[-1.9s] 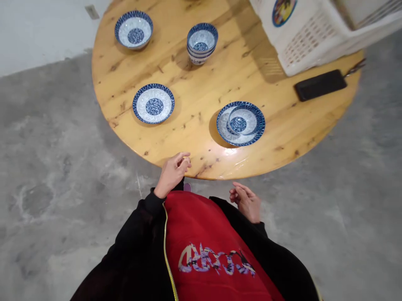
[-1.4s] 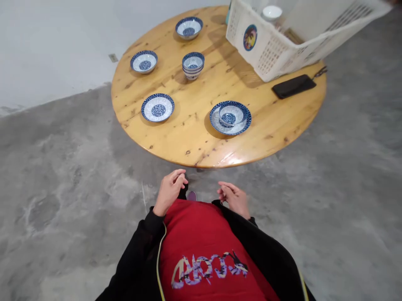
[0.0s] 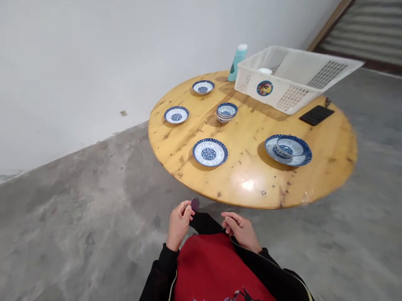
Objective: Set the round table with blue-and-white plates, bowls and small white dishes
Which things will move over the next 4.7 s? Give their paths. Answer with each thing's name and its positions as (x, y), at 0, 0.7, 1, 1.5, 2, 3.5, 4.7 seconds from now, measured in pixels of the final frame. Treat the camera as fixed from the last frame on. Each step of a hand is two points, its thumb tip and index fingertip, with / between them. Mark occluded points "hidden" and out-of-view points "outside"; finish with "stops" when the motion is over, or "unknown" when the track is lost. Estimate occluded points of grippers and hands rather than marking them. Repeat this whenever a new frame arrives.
blue-and-white bowl: (227, 110) (227, 110) (227, 110) (227, 110) (227, 110) (224, 110) (223, 121)
left hand: (190, 206)/(193, 205) (162, 166)/(165, 169) (163, 155)/(167, 160) (147, 178)/(148, 181) (141, 180)/(144, 182) (216, 104)/(215, 107) (212, 116)/(216, 117)
right hand: (223, 215)/(221, 216) (158, 187)/(164, 200) (148, 176)/(155, 191) (145, 172)/(148, 180) (153, 178)/(155, 181) (232, 109)/(233, 113) (230, 128)/(230, 131)

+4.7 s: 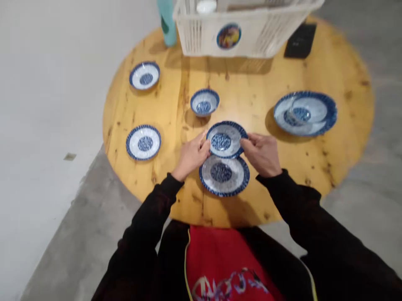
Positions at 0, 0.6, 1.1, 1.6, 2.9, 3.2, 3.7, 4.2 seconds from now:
blue-and-white bowl: (226, 140) (228, 176) (229, 177) (232, 177) (235, 176) (227, 177) stops
left hand: (209, 143)/(208, 134) (212, 171)/(218, 165) (212, 171)/(220, 170) (213, 173)/(222, 174) (214, 173)/(222, 174) (201, 177)/(205, 174) (187, 209)/(193, 199) (173, 234)/(179, 226)
right hand: (243, 144)/(249, 152) (244, 181)/(251, 187) (245, 182)/(246, 188) (246, 186)/(245, 187) (244, 186)/(245, 188) (249, 192)/(251, 191) (223, 225)/(227, 218) (213, 237)/(213, 227)

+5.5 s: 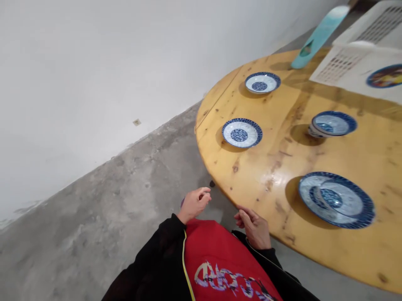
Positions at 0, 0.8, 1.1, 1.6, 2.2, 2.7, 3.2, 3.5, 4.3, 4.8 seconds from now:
blue-and-white bowl: (333, 124) (333, 124) (333, 124) (333, 124) (333, 124) (332, 119) (343, 110) (272, 126) (242, 138) (243, 138)
left hand: (207, 196)/(212, 194) (195, 149)/(201, 151) (202, 128)/(204, 133) (236, 104)/(237, 110) (297, 93)/(300, 99) (324, 101)/(328, 105) (322, 81)/(336, 90) (261, 100)/(271, 106) (241, 110)/(242, 120) (244, 112)/(240, 119)
right hand: (238, 209)/(236, 208) (207, 164)/(205, 168) (216, 138)/(213, 141) (256, 126)/(254, 131) (326, 123)/(328, 130) unknown

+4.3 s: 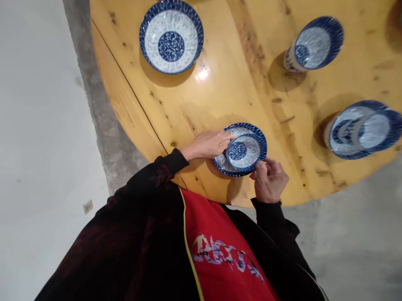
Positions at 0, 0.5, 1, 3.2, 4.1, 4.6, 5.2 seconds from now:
blue-and-white bowl: (245, 151) (246, 151) (247, 151) (230, 164) stops
blue-and-white bowl: (314, 45) (314, 45) (314, 45) (286, 70) (164, 38) (164, 43) (166, 44)
right hand: (259, 161)/(258, 160) (256, 163)/(255, 164) (255, 163)/(255, 163) (285, 90)/(280, 91) (178, 58)/(177, 59) (176, 61)/(179, 65) (175, 58)/(178, 66)

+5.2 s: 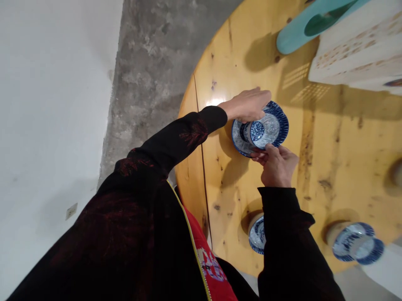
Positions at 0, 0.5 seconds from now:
left hand: (255, 116)/(260, 115) (254, 100)/(250, 107)

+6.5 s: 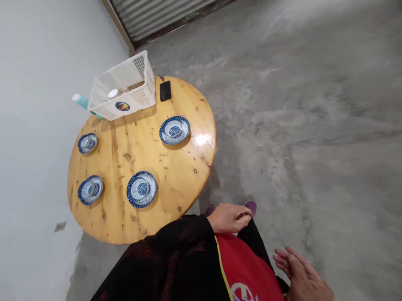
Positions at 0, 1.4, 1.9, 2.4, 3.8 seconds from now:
left hand: (248, 219)/(254, 219) (170, 139)/(172, 143) unknown
right hand: (284, 261)/(283, 249) (280, 95)/(281, 100) (249, 85)/(250, 90) (235, 71)/(236, 76) (188, 64)/(189, 69)

